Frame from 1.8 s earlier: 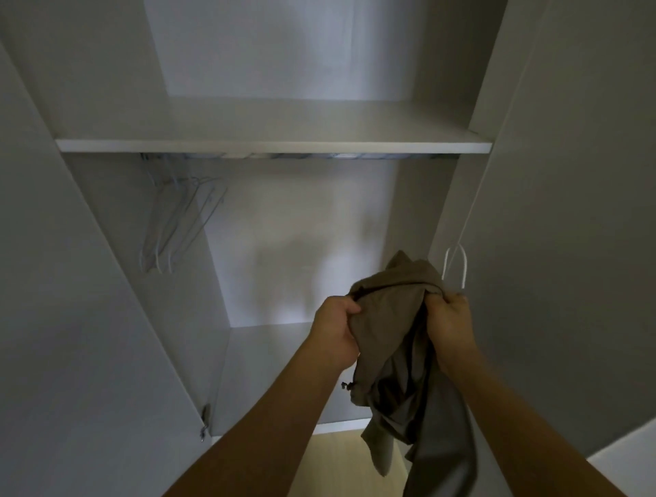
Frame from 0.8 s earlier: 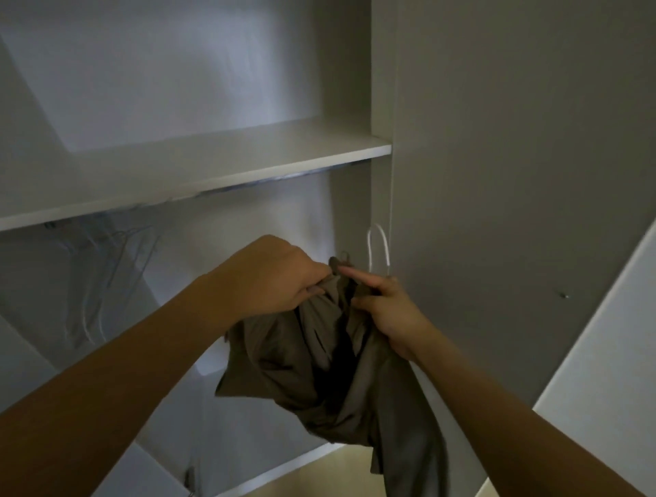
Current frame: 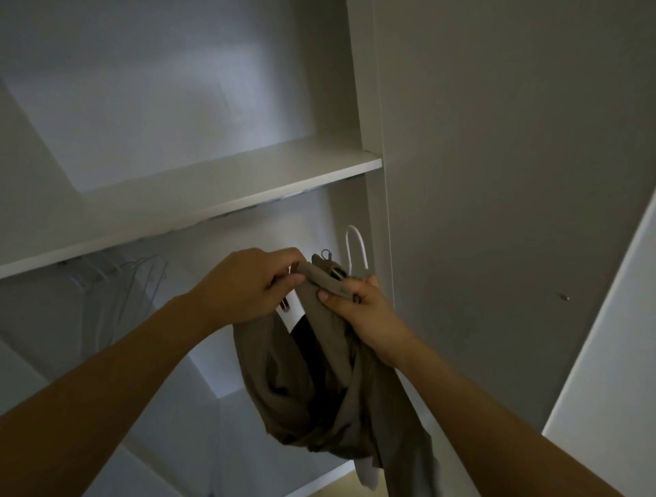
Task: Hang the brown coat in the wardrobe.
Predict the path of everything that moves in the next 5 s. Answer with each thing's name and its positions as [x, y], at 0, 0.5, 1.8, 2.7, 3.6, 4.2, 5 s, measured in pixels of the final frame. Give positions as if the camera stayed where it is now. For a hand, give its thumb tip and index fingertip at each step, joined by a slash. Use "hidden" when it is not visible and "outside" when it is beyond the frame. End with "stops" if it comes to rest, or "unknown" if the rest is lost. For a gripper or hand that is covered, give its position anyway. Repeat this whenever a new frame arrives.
brown coat: [333, 379] [345, 394] [376, 397] [375, 412] [384, 396] [394, 406] [387, 416]
white wire hanger: [352, 268] [344, 273] [373, 266] [352, 290] [367, 277] [367, 282] [362, 285]
left hand: [302, 270]/[296, 277] [322, 298]/[302, 312] [323, 301]/[328, 281] [331, 278]/[336, 277] [323, 270]/[320, 269] [344, 278]/[341, 280] [340, 289]/[336, 291]
right hand: [321, 291]/[323, 299] [326, 290]/[318, 298] [365, 271]/[361, 304] [343, 303]/[329, 319] [357, 286]/[343, 303] [356, 296]/[349, 313] [350, 302]/[339, 315]

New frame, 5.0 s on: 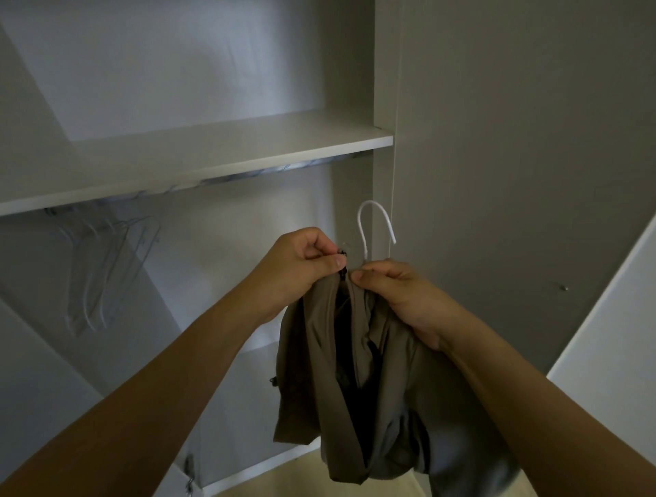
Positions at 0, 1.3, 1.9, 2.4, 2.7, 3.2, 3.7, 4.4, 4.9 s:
brown coat: [379, 384] [387, 391] [365, 387] [389, 382] [372, 349] [385, 350] [364, 371] [373, 359] [379, 365]
white wire hanger: [366, 256] [372, 249] [378, 245] [359, 232] [406, 206] [381, 196] [402, 254] [425, 240] [399, 209]
left hand: [343, 259]/[338, 260] [341, 275]/[337, 265] [322, 290]/[333, 284] [309, 284]/[324, 276] [325, 339]/[341, 336] [357, 294]/[357, 283] [327, 256]/[333, 267] [280, 258]/[287, 276] [349, 273]/[329, 294]
right hand: [352, 272]/[339, 284] [350, 276]/[347, 276] [344, 267]/[341, 268] [337, 267]/[333, 270] [368, 227]/[367, 227] [350, 216]/[348, 221] [366, 268]/[364, 287] [393, 262]/[398, 276] [364, 245]/[371, 256]

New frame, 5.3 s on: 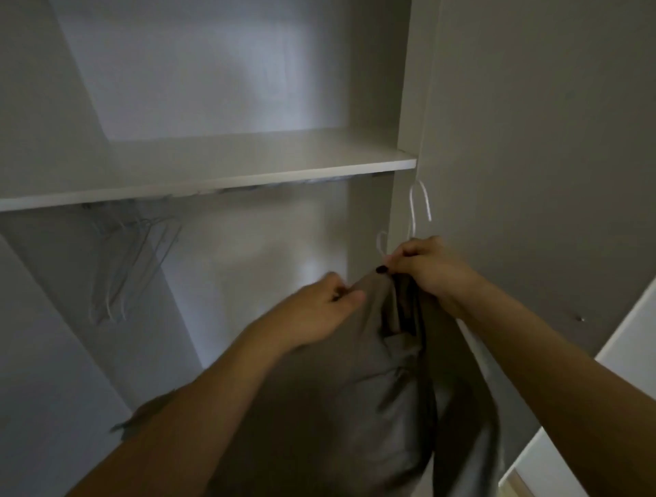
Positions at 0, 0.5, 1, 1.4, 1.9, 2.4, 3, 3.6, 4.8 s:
brown coat: [369, 389] [382, 363] [400, 339] [406, 321] [409, 328] [405, 343] [361, 346] [357, 341] [332, 318]
white wire hanger: [413, 232] [427, 223] [402, 202] [416, 187] [412, 193] [434, 205] [421, 248] [356, 188] [339, 192]
left hand: [360, 288]/[345, 303] [336, 300]/[329, 313] [357, 266]/[357, 254] [363, 259]/[372, 259] [389, 276]/[396, 266] [331, 273]/[322, 279] [263, 249]/[261, 249] [328, 243]/[316, 248] [305, 213]/[327, 211]
right hand: [381, 260]/[384, 269] [394, 246]/[397, 256] [386, 235]/[395, 245] [407, 220]/[419, 228] [411, 232]/[431, 232] [432, 229]/[461, 233] [404, 245]/[410, 269] [345, 188]/[350, 206] [342, 226]/[333, 237]

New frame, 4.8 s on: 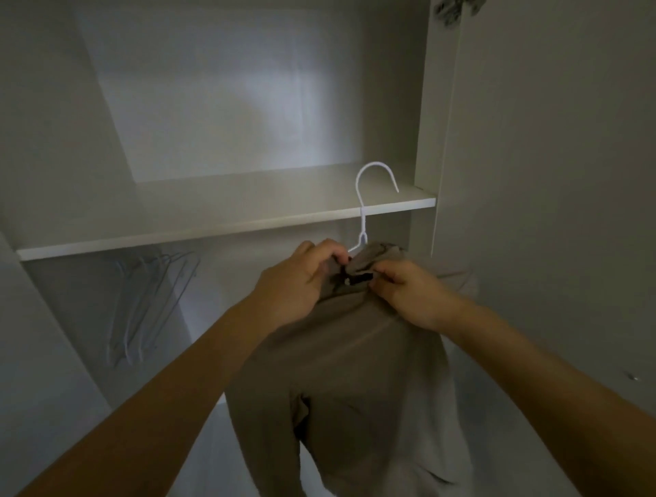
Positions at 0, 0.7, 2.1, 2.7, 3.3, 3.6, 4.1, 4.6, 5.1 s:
brown coat: [359, 374] [350, 385] [333, 410] [359, 359] [353, 381] [334, 415] [303, 388] [293, 397] [312, 349]
white wire hanger: [363, 240] [364, 251] hidden [356, 298] [341, 288] [324, 320] [288, 285] [286, 293] [314, 270]
left hand: [328, 262]/[351, 261] [345, 275]/[337, 285] [340, 254]/[339, 268] [338, 337]/[338, 351] [329, 284]/[332, 301] [323, 258]/[328, 273] [282, 296]/[267, 323] [262, 318]/[250, 344] [309, 286]/[312, 292]
right hand: [366, 274]/[357, 285] [358, 285]/[359, 307] [353, 328]/[354, 321] [418, 280]/[390, 269] [396, 289]/[382, 291] [372, 340]/[371, 336] [322, 301]/[328, 302] [330, 293]/[335, 300] [322, 260]/[314, 255]

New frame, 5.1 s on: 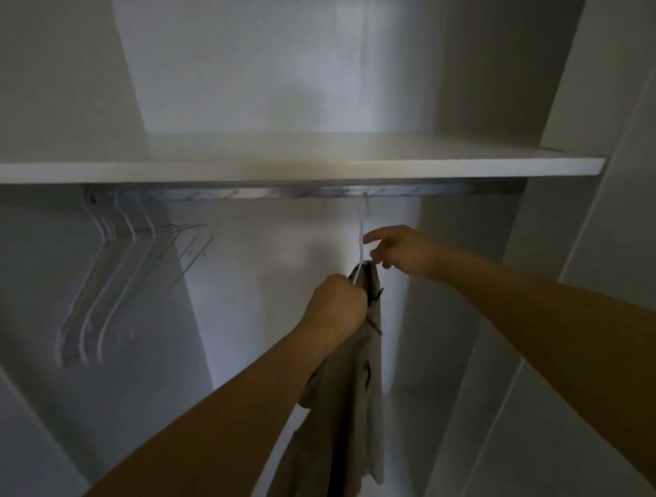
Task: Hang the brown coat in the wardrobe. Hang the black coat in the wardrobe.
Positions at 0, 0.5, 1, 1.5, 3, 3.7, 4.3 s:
brown coat: [343, 395] [387, 332] [400, 334] [403, 384] hidden hidden hidden
white wire hanger: [360, 264] [421, 211] [424, 225] [444, 181] hidden hidden hidden
left hand: [349, 289]/[354, 300] [388, 226]/[397, 235] [405, 252]/[407, 258] [403, 243]/[394, 242] unknown
right hand: [373, 252]/[361, 243] [401, 211]/[398, 212] [402, 222]/[401, 226] [453, 258]/[453, 253] unknown

